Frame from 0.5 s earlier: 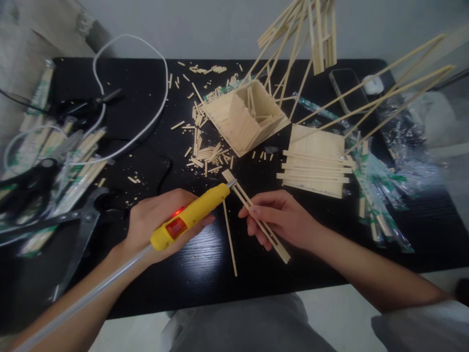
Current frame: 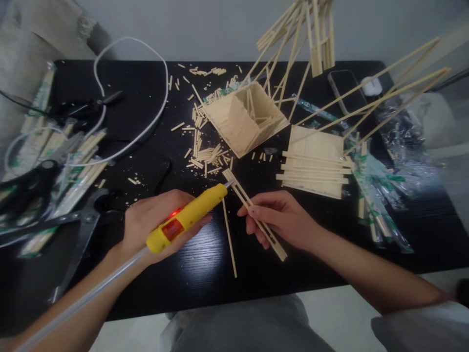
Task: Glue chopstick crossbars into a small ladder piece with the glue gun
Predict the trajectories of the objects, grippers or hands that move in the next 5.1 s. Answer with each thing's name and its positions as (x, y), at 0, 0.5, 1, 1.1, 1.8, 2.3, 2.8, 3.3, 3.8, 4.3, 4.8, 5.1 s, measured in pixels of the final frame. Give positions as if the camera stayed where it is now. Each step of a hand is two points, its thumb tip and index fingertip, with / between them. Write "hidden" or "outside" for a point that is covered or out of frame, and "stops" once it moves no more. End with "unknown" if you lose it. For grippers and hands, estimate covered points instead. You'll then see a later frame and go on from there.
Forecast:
yellow hot glue gun: (189, 214) (193, 218) (191, 219) (191, 219) (183, 212) (186, 211) (186, 208) (186, 209) (186, 206) (198, 219) (201, 218) (189, 210)
left hand: (207, 213)/(198, 210) (212, 217)/(201, 212) (210, 217)/(193, 220) (210, 217)/(191, 221) (201, 208)/(184, 217) (202, 209)/(193, 201) (205, 208)/(193, 201) (201, 208)/(194, 201) (205, 207)/(196, 200) (212, 216)/(206, 213) (211, 216)/(204, 211) (208, 209)/(198, 204)
right hand: (245, 207)/(240, 216) (243, 208)/(237, 216) (241, 209)/(233, 208) (241, 210)/(233, 209) (240, 210)/(232, 210) (242, 211)/(237, 215) stops

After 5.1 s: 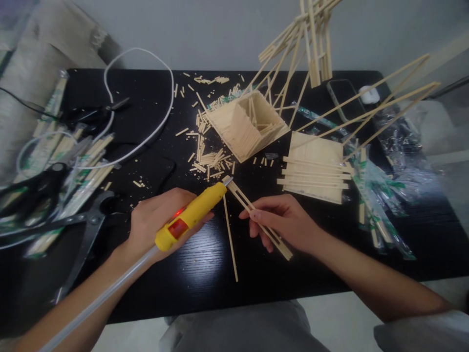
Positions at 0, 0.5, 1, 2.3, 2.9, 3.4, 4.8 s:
yellow hot glue gun: (193, 213) (189, 212) (185, 217) (182, 210) (187, 213) (190, 221) (191, 221)
small chopstick ladder piece: (258, 218) (257, 216) (254, 211) (255, 211) (260, 214) (259, 212) (258, 208)
left hand: (211, 212)/(202, 207) (204, 208)/(196, 206) (203, 215)/(188, 216) (198, 206)/(188, 207) (203, 211)/(198, 202) (200, 216)/(195, 207) (201, 214)/(193, 216)

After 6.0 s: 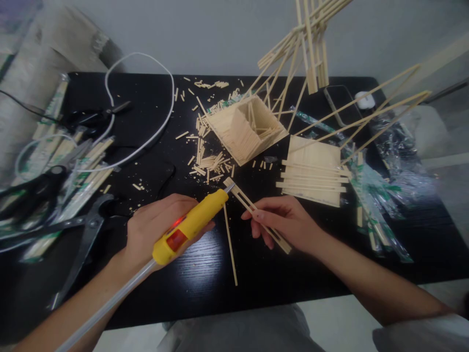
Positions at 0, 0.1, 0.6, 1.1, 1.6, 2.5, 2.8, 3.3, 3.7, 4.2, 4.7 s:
yellow hot glue gun: (193, 224) (196, 225) (152, 195) (175, 202) (174, 204) (176, 205) (176, 206) (176, 206) (173, 205) (174, 206) (178, 212)
small chopstick ladder piece: (258, 215) (258, 215) (252, 227) (247, 241) (246, 242) stops
left hand: (205, 221)/(203, 213) (209, 223)/(205, 214) (199, 203)/(185, 198) (218, 233)/(215, 214) (218, 233)/(214, 219) (220, 236)/(210, 223) (220, 236)/(212, 223) (220, 239)/(214, 221) (217, 235)/(210, 220) (215, 236)/(211, 222) (223, 241)/(216, 226)
right hand: (247, 212)/(241, 220) (247, 212)/(241, 219) (243, 225)/(237, 234) (239, 241)/(236, 255) (239, 242)/(236, 258) (239, 245)/(237, 262) (237, 245)/(237, 259) (236, 245)/(236, 259) (238, 245)/(238, 259) stops

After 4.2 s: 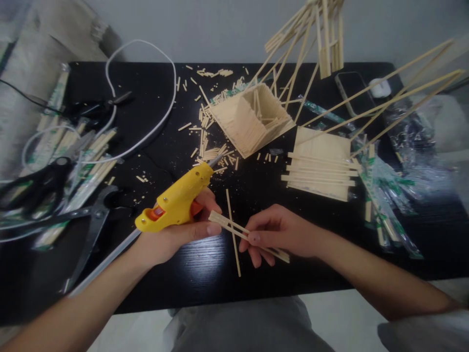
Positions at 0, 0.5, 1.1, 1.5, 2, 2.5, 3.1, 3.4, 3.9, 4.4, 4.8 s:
yellow hot glue gun: (177, 198) (181, 203) (181, 203) (181, 203) (188, 206) (162, 189) (165, 196) (167, 197) stops
small chopstick ladder piece: (249, 236) (249, 237) (249, 237) (249, 237) (253, 245) (268, 192) stops
left hand: (219, 227)/(214, 214) (227, 233)/(219, 218) (227, 232)/(218, 218) (228, 231)/(219, 217) (231, 236)/(224, 225) (160, 201)/(190, 203) (181, 204)/(186, 219) (182, 207)/(183, 224) (183, 206)/(182, 224) (186, 208)/(181, 225) (182, 210)/(183, 226)
right hand: (242, 239)/(241, 253) (242, 240)/(242, 255) (242, 241)/(242, 255) (242, 243)/(242, 254) (244, 247)/(242, 259) (263, 195)/(255, 195) (264, 194)/(254, 192) (264, 194)/(255, 192) (263, 195)/(254, 193) stops

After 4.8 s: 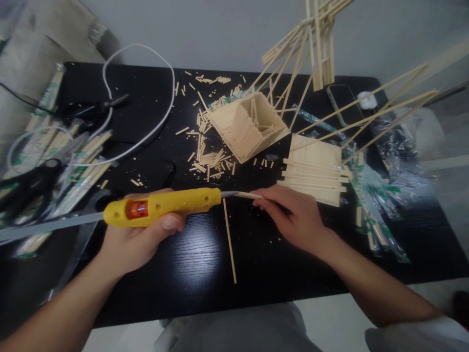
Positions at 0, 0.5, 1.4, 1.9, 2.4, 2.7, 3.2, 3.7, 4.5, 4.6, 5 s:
yellow hot glue gun: (163, 205) (163, 205) (187, 222) (191, 224) (192, 221) (191, 218) (199, 229) (200, 225) (200, 224) (185, 217) (194, 216)
small chopstick ladder piece: (263, 198) (264, 196) (259, 212) (258, 213) (258, 212) (258, 211) (257, 213) (258, 212) (256, 206) (257, 206) (255, 211)
left hand: (180, 217)/(179, 232) (183, 214)/(178, 230) (212, 226)/(202, 215) (210, 224)/(204, 210) (211, 216)/(202, 206) (211, 217)/(205, 210) (210, 225)/(208, 214) (206, 220)/(207, 211) (204, 218)/(206, 211) (201, 212)/(196, 205) (210, 211)/(206, 208)
right hand: (260, 201)/(247, 198) (262, 198)/(250, 197) (251, 215)/(242, 221) (250, 213)/(243, 219) (249, 211)/(242, 219) (250, 212)/(244, 220) (249, 213)/(243, 222) (247, 211)/(240, 216) (248, 208)/(241, 209) (248, 206)/(242, 211) (248, 205)/(242, 221)

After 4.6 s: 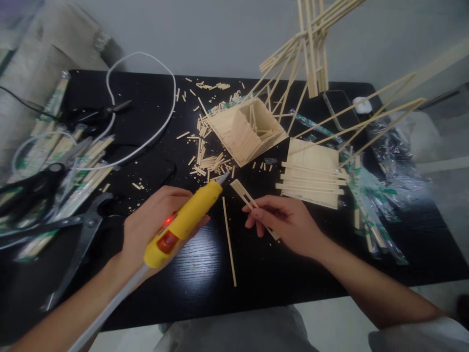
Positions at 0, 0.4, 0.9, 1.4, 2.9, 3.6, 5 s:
yellow hot glue gun: (185, 220) (194, 219) (195, 220) (195, 222) (196, 213) (193, 213) (165, 191)
small chopstick ladder piece: (256, 209) (254, 214) (253, 209) (252, 209) (260, 206) (268, 206) (259, 230)
left hand: (202, 215)/(196, 209) (210, 214)/(206, 211) (212, 216)/(208, 213) (212, 219)/(209, 213) (208, 212)/(206, 211) (211, 213)/(205, 212) (206, 205)/(187, 203)
right hand: (247, 209)/(242, 214) (247, 208)/(242, 224) (248, 205)/(242, 218) (246, 206)/(242, 219) (250, 207)/(246, 212) (258, 196)/(245, 202) (255, 212)/(243, 213)

